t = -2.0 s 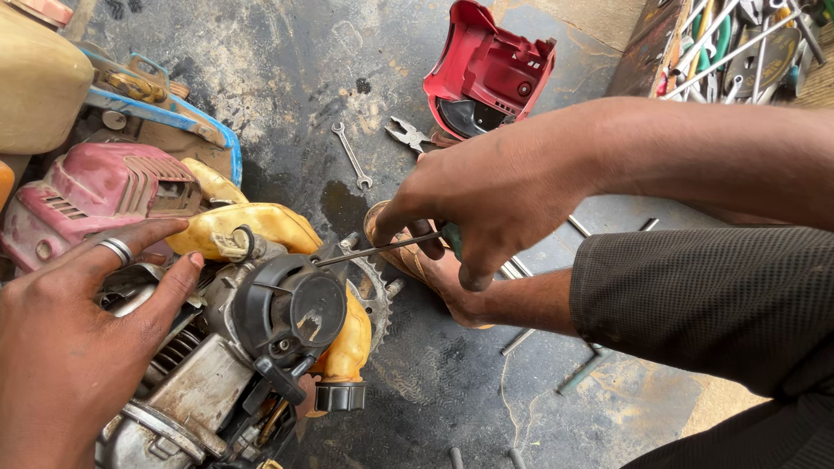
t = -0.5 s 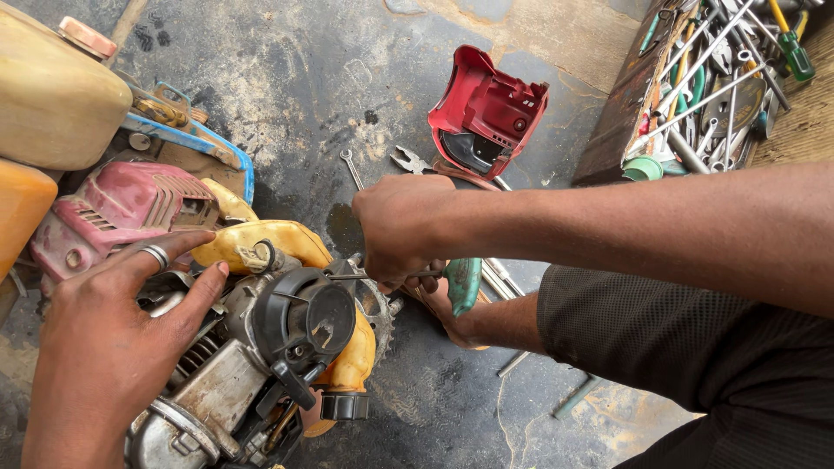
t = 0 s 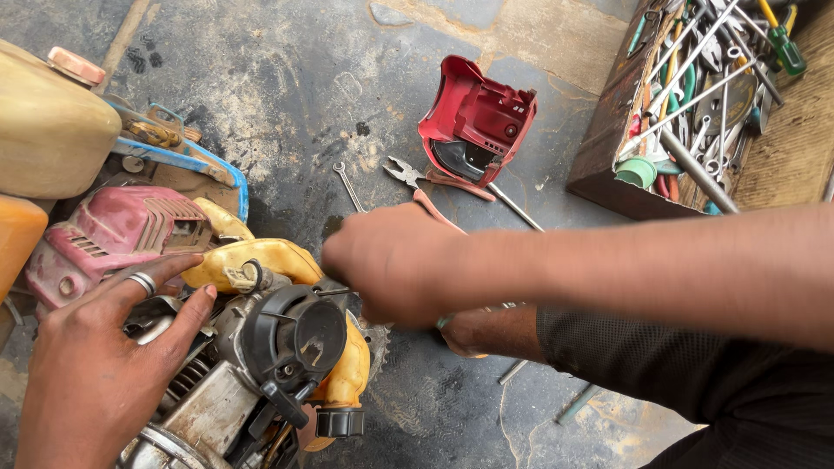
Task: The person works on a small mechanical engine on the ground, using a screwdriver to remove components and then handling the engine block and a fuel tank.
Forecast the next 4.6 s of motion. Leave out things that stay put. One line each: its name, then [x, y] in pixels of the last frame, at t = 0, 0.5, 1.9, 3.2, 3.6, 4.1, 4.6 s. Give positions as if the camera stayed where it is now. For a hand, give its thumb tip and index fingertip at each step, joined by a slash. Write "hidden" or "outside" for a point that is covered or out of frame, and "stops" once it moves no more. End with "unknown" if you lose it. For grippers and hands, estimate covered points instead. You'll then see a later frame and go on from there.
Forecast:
green T-handle screwdriver: [349, 290] [425, 256] hidden hidden [431, 270] [521, 284] [521, 284]
small engine with yellow fuel tank: [235, 371] [230, 384] [243, 371] [243, 368] [244, 367] [244, 384] [257, 377]
left hand: [204, 295]/[185, 255] [212, 295]/[206, 251] [234, 280]/[209, 238] [233, 275]/[208, 230] [239, 269]/[209, 231] [238, 279]/[218, 242] [237, 277]/[214, 244]
right hand: [376, 294]/[362, 290] [374, 305]/[375, 281] [379, 287]/[375, 275] [376, 303]/[377, 285] [371, 282]/[379, 277] [478, 255]/[472, 228] [377, 401]/[252, 296]

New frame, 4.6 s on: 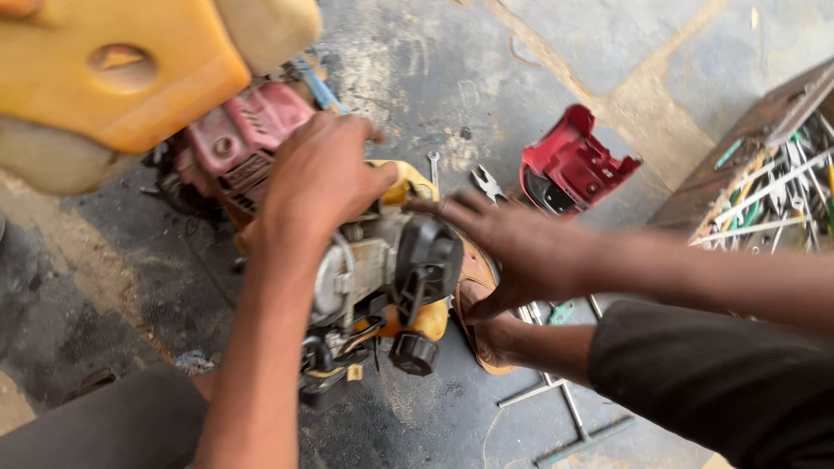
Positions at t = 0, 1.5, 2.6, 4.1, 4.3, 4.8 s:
green T-handle screwdriver: [558, 313] hidden [579, 242] [511, 289] [510, 279] [504, 286]
small engine with yellow fuel tank: [358, 267] [361, 263] [363, 242] [380, 242] [373, 246] [373, 248]
left hand: [392, 174]/[373, 142] [387, 164]/[378, 133] [390, 172]/[382, 136] [448, 161]/[451, 134] [449, 164]/[448, 145] [453, 162]/[452, 143]
right hand: [471, 321]/[406, 192] [418, 315]/[397, 194] [579, 262]/[579, 257] [535, 304]/[532, 310] [542, 292]/[523, 283] [532, 288]/[524, 295]

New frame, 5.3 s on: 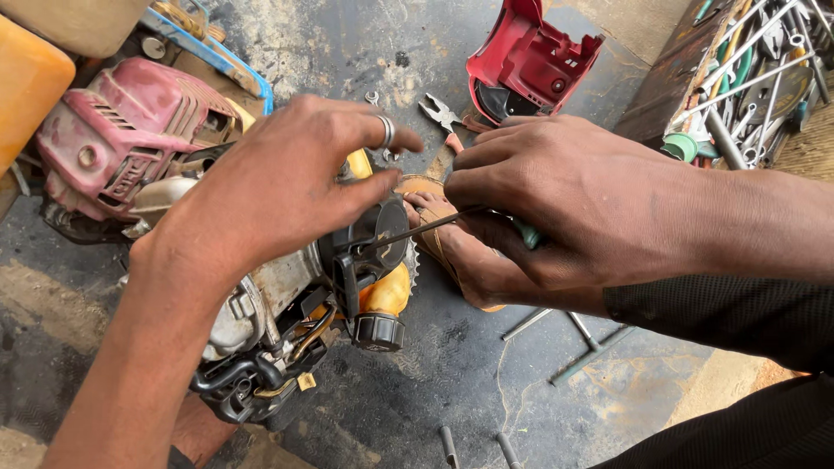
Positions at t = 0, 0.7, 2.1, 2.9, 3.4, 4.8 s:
green T-handle screwdriver: [453, 219] [501, 227] [485, 273] [488, 259] [509, 285] [493, 281]
small engine with yellow fuel tank: [287, 274] [283, 271] [303, 258] [289, 268] [289, 274] [284, 254]
left hand: [403, 178]/[413, 145] [421, 239]/[442, 223] [427, 259]/[456, 256] [415, 260]/[442, 251] [415, 275]/[435, 263] [414, 278]/[422, 252]
right hand: [451, 246]/[494, 232] [469, 280]/[460, 137] [528, 326]/[499, 300] [502, 267]/[491, 261] [502, 289]/[469, 202] [563, 290]/[566, 233]

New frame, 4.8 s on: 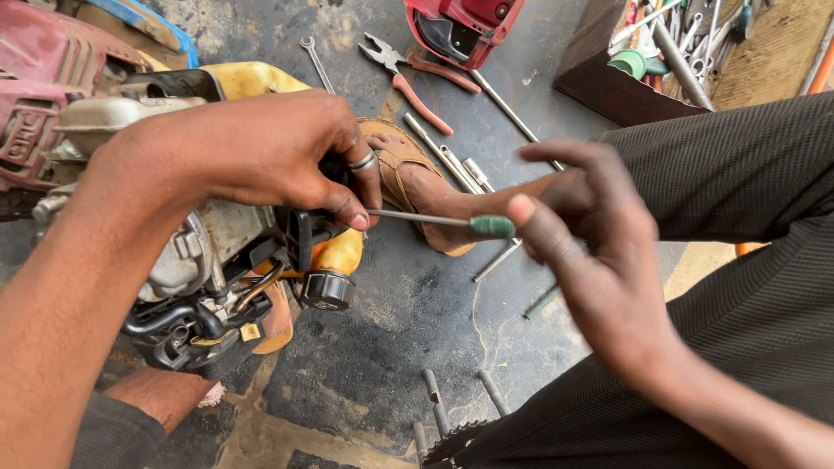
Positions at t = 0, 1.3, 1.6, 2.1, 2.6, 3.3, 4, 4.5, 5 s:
green T-handle screwdriver: [443, 221] [447, 229] [446, 231] [450, 227] [452, 229] [451, 232] [454, 230] [449, 243] [453, 242]
left hand: [365, 233]/[374, 208] [362, 239]/[375, 216] [361, 243]/[381, 215] [362, 240]/[380, 214] [356, 243]/[380, 218] [365, 244]/[381, 215] [367, 239]/[379, 213] [366, 243]/[379, 216] [337, 235]/[385, 191]
right hand: [511, 218]/[512, 164] [498, 311]/[495, 251] [529, 271]/[543, 202] [518, 274]/[534, 217] [518, 295]/[519, 251] [511, 297]/[514, 248] [504, 278]/[515, 210] [488, 272]/[488, 222] [500, 278]/[496, 246]

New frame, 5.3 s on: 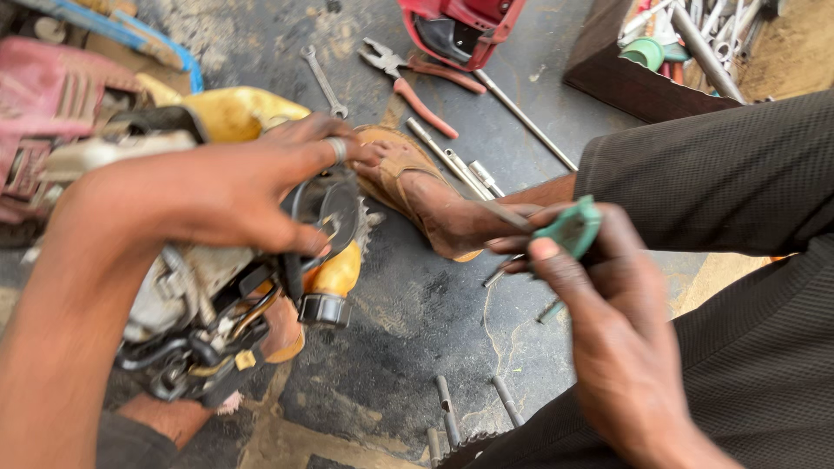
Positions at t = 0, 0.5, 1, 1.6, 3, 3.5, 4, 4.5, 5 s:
green T-handle screwdriver: [528, 224] [445, 222] [448, 261] [450, 260] [447, 245] [437, 214] [456, 240] [457, 207] [466, 219]
small engine with yellow fuel tank: [222, 248] [233, 201] [218, 182] [214, 206] [217, 185] [216, 197] stops
left hand: [317, 247]/[351, 143] [313, 255]/[347, 147] [331, 264]/[347, 145] [330, 281]/[352, 162] [315, 252]/[351, 142] [332, 273]/[356, 155] [336, 278]/[359, 164] stops
right hand: [534, 246]/[525, 229] [479, 235]/[469, 223] [490, 269]/[488, 260] [497, 257]/[495, 245] [488, 246]/[484, 244] [480, 231]/[452, 206] [488, 254]/[500, 219] [515, 231]/[501, 206] [515, 237]/[519, 209]

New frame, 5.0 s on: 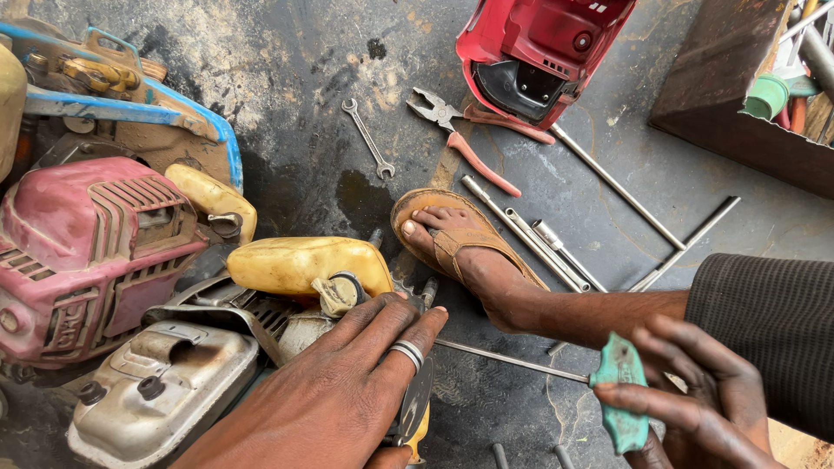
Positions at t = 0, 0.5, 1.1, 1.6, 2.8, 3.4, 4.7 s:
green T-handle screwdriver: [547, 370] [547, 384] [549, 384] [545, 415] [524, 382] [501, 409] [544, 388]
small engine with yellow fuel tank: [265, 375] [263, 376] [261, 377] [268, 450] [258, 368] [262, 348] [262, 357]
left hand: [408, 460]/[425, 314] [408, 456]/[423, 322] [384, 452]/[419, 319] [368, 467]/[407, 330] [351, 418]/[389, 310] [324, 393]/[363, 324] [343, 404]/[386, 330]
right hand: [612, 407]/[620, 377] [622, 397]/[622, 374] [610, 407]/[639, 367] [599, 452]/[618, 397] [592, 405]/[621, 361] [557, 447]/[581, 401] [585, 423]/[608, 380]

